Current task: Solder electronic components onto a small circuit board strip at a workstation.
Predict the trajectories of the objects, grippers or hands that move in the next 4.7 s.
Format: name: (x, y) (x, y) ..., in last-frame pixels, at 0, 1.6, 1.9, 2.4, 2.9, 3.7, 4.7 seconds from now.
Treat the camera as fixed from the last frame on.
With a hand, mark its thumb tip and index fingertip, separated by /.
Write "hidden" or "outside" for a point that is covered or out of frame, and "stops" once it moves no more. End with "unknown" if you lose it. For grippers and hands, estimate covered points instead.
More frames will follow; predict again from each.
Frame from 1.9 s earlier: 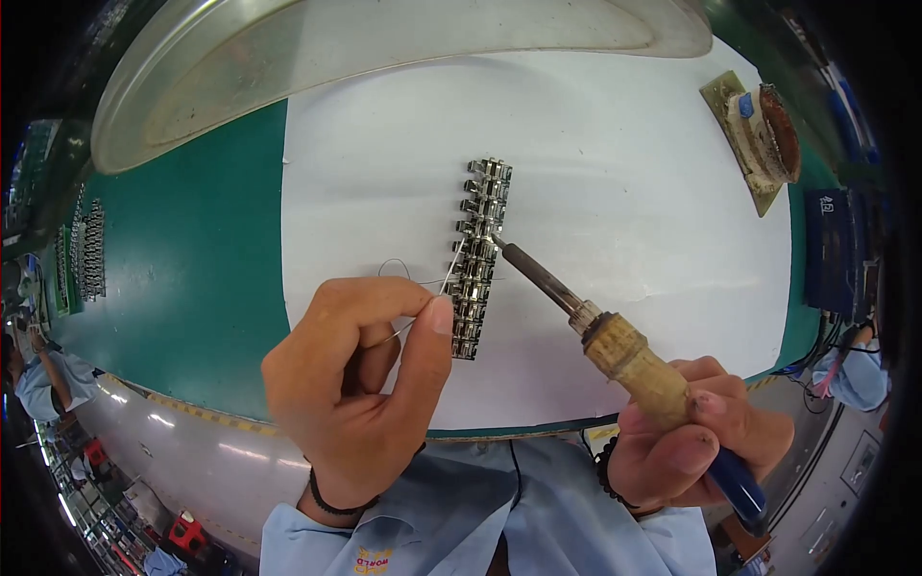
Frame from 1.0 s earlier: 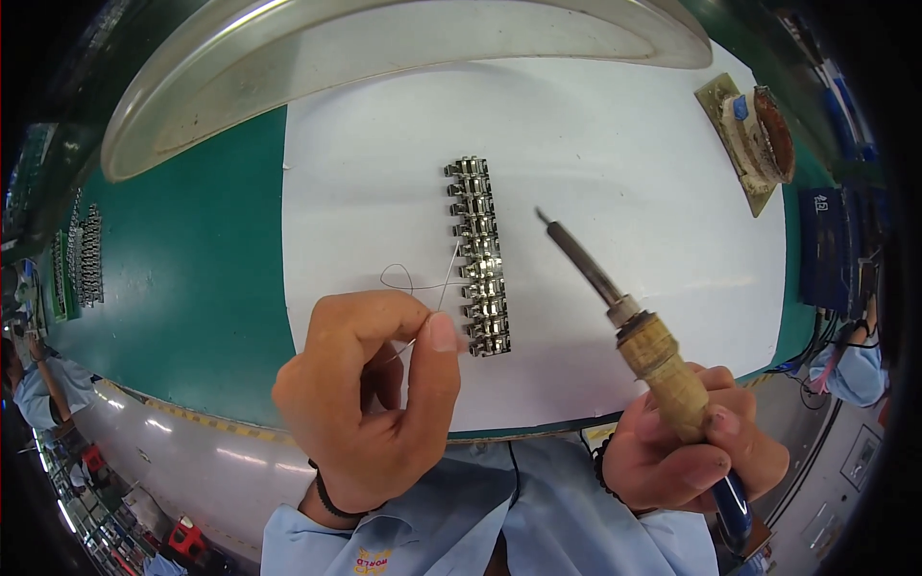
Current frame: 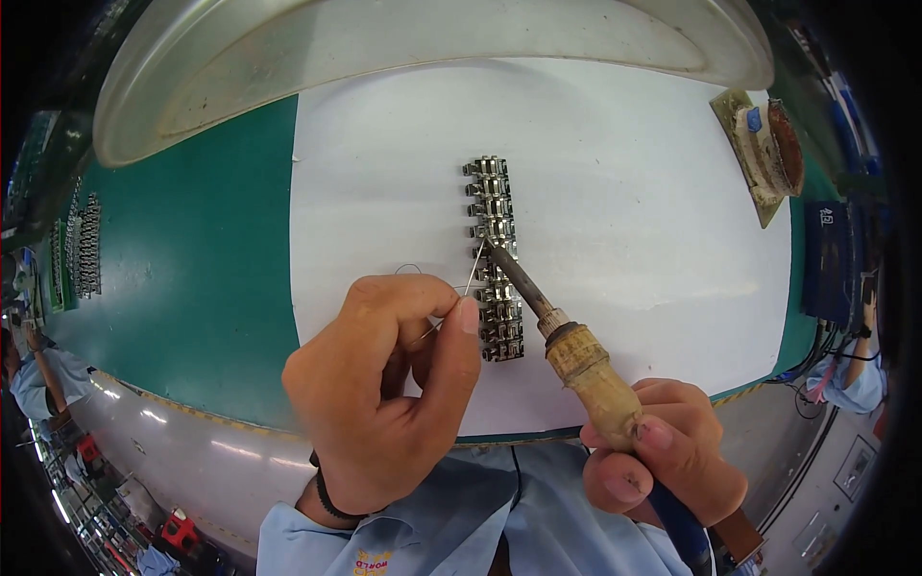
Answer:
soldering iron with tan and blue handle: (579, 357) (599, 342) (628, 373) (594, 381) (571, 380) (591, 400) (688, 316)
length of silver solder wire: (467, 291) (472, 299) (468, 303) (472, 303) (474, 299) (477, 308) (573, 462)
left hand: (463, 310)/(449, 316) (456, 319)/(451, 331) (458, 324)/(444, 329) (464, 328)/(451, 327) (462, 320)/(454, 325) (462, 325)/(454, 325) (539, 473)/(549, 458)
right hand: (585, 461)/(654, 426) (660, 429)/(697, 377) (681, 465)/(712, 417) (628, 471)/(682, 448) (571, 474)/(633, 444) (582, 490)/(648, 457) (592, 437)/(631, 426)

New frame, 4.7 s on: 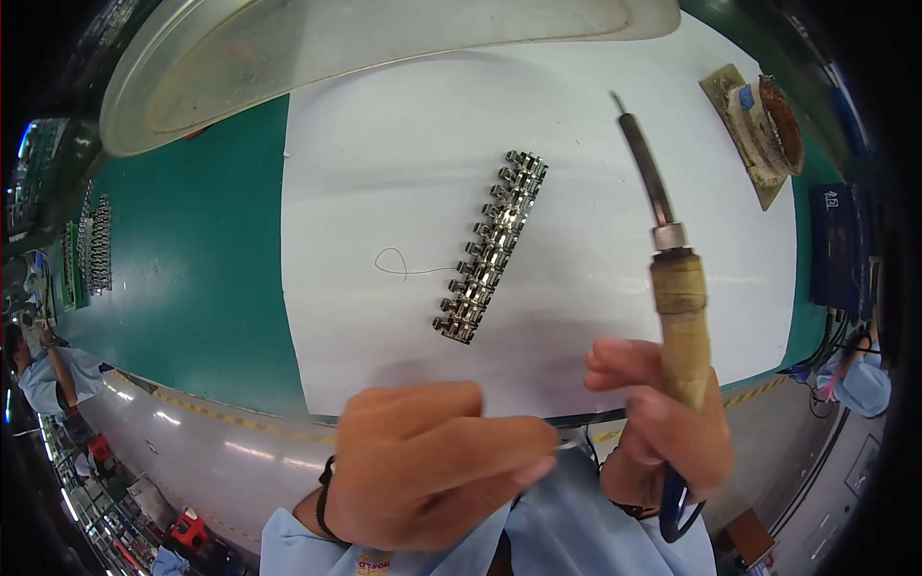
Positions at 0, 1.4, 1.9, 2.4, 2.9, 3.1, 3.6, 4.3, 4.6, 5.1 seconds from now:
soldering iron with tan and blue handle: (678, 287) (606, 357) (599, 347) (609, 349) (634, 332) (618, 324) (611, 316) (608, 377) (586, 366) (575, 361)
length of silver solder wire: (563, 445) (393, 382) (407, 384) (414, 385) (412, 384) (409, 383) (413, 380) (401, 385) (400, 386) (409, 375)
left hand: (529, 457)/(536, 439) (386, 414)/(362, 430) (395, 418)/(381, 430) (402, 415)/(388, 428) (400, 415)/(388, 429) (397, 414)/(383, 428) (400, 410)/(388, 423) (391, 416)/(376, 431) (392, 414)/(377, 431) (395, 404)/(380, 417)
right hand: (584, 419)/(621, 403) (657, 451)/(691, 380) (649, 433)/(685, 377) (674, 455)/(697, 384) (733, 409)/(726, 354) (725, 391)/(714, 337) (729, 387)/(710, 330) (668, 470)/(707, 404) (630, 462)/(681, 399) (637, 451)/(643, 405)

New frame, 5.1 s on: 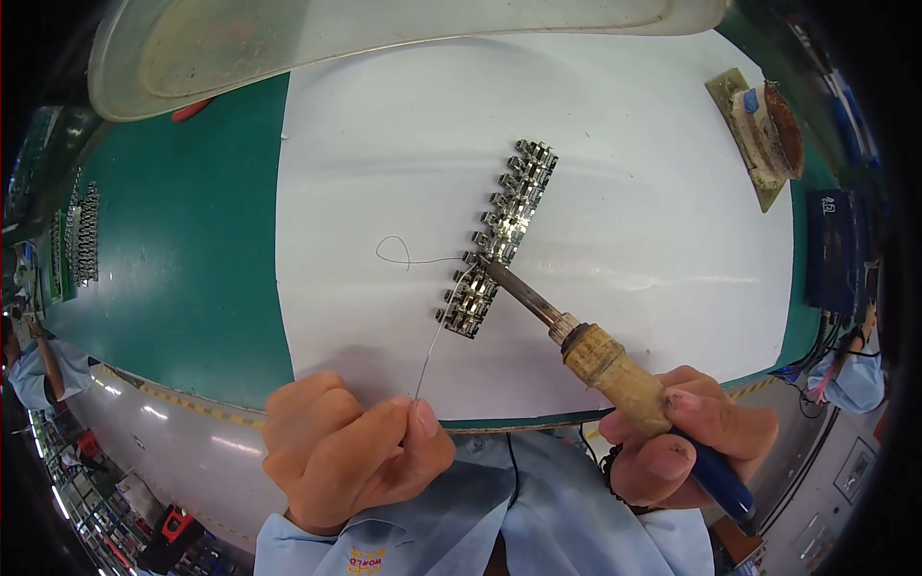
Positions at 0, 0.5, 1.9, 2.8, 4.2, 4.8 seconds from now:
soldering iron with tan and blue handle: (594, 356) (624, 358) (612, 349) (614, 349) (605, 382) (628, 389)
length of silver solder wire: (424, 370) (424, 375) (422, 377) (444, 368) (449, 377) (449, 378)
left hand: (408, 400)/(394, 414) (409, 405)/(397, 419) (408, 405)/(400, 418) (427, 395)/(414, 402) (432, 402)/(420, 413) (436, 402)/(424, 412)
right hand: (655, 444)/(659, 399) (711, 444)/(719, 386) (718, 434)/(712, 375) (709, 428)/(710, 375) (638, 475)/(699, 431) (702, 481)/(729, 424)

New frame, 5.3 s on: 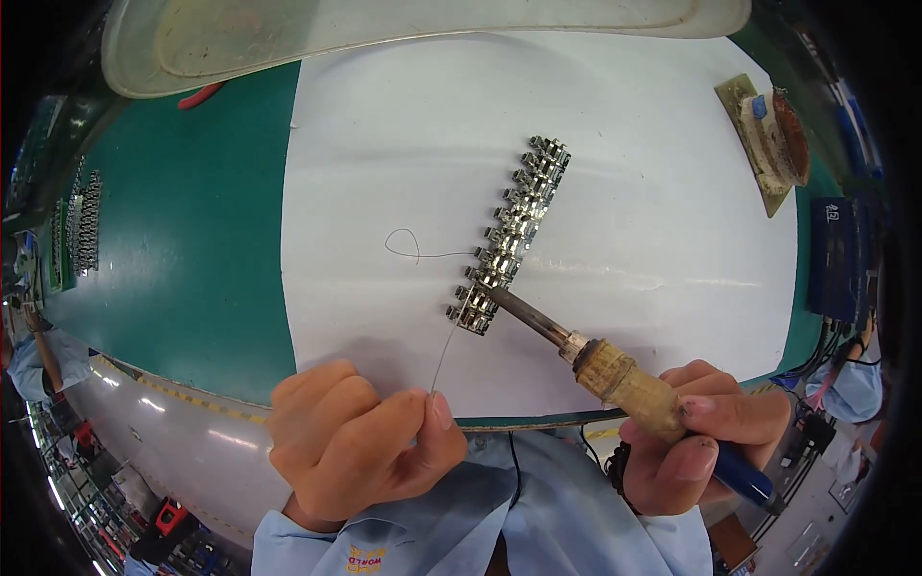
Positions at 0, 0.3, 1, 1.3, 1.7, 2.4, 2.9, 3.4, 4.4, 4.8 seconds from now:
soldering iron with tan and blue handle: (605, 372) (585, 365) (624, 389) (604, 384) (580, 378) (624, 386) (605, 369) (598, 362) (603, 384) (593, 374)
length of silver solder wire: (438, 369) (426, 359) (441, 361) (443, 360) (439, 355) (440, 350) stops
left hand: (425, 391)/(412, 400) (415, 381)/(402, 390) (431, 378)/(416, 395) (431, 379)/(415, 392) (424, 375)/(412, 387) (430, 365)/(414, 387) (434, 364)/(419, 382) unknown
right hand: (694, 458)/(706, 394) (677, 456)/(683, 391) (709, 472)/(726, 419) (667, 471)/(704, 420) (627, 464)/(677, 417) (704, 471)/(703, 419) (702, 444)/(691, 395) (706, 438)/(689, 386) (680, 474)/(695, 416) (682, 458)/(691, 402)

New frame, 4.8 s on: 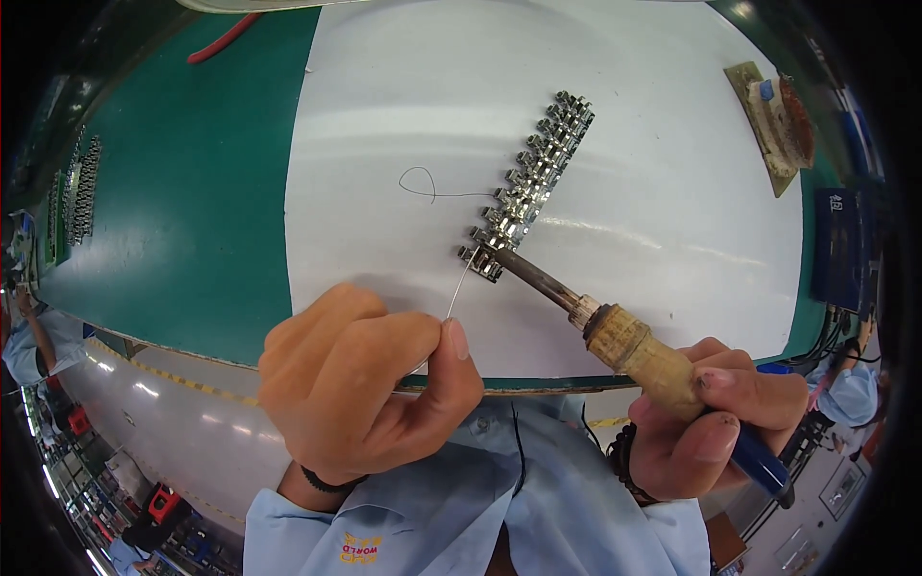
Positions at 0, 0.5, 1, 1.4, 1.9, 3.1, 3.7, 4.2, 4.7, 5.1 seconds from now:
soldering iron with tan and blue handle: (618, 338) (617, 336) (628, 336) (620, 333) (638, 371) (587, 374) (595, 371) (616, 382) (601, 377) (590, 374)
right hand: (719, 430)/(721, 372) (719, 432)/(719, 373) (732, 428)/(718, 371) (732, 424)/(717, 366) (719, 460)/(736, 418) (704, 458)/(681, 387) (714, 367)/(655, 349) (698, 426)/(645, 437) (682, 421)/(648, 410) (633, 464)/(679, 432)

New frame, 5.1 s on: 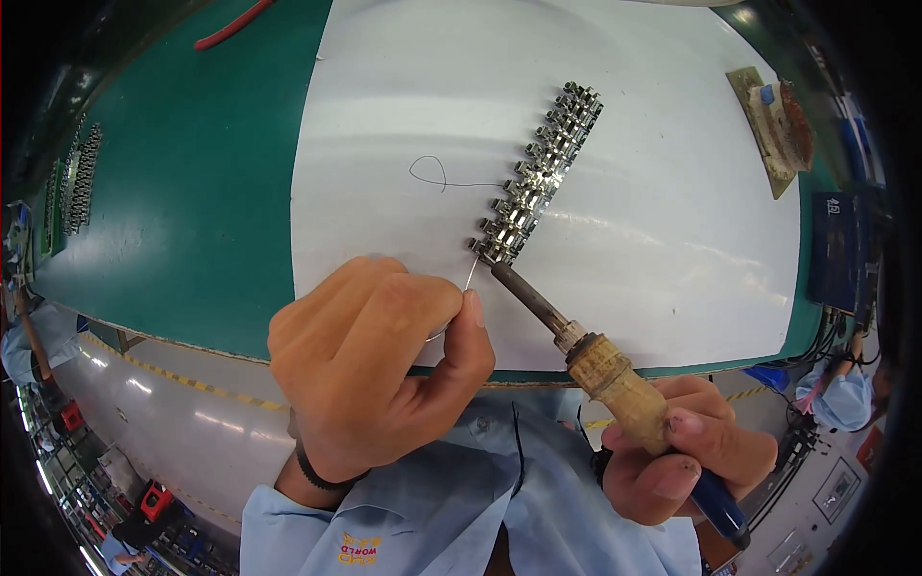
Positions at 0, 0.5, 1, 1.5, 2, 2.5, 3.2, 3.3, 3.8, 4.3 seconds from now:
soldering iron with tan and blue handle: (598, 367) (618, 391) (683, 382) (847, 354) (882, 312) hidden hidden hidden hidden hidden
length of silver solder wire: (468, 284) (431, 308) (403, 266) (350, 258) (359, 245) (338, 240) (413, 271) (418, 274) (445, 261) (472, 252)
circuit board strip with metal components: (542, 173) (542, 173) (542, 173) (542, 173) (542, 173) (542, 173) (542, 182) (547, 181) (559, 179) (542, 124)
left hand: (445, 303)/(439, 319) (424, 321)/(401, 349) (383, 293)/(356, 308) (309, 278)/(318, 300) (319, 285)/(322, 302) (323, 277)/(322, 290) (441, 250)/(450, 233) (449, 254)/(461, 235) (477, 237)/(489, 209) (500, 230)/(515, 210)
right hand: (639, 458)/(685, 425) (654, 479)/(698, 439) (742, 449)/(738, 419) (845, 427)/(844, 399) unknown

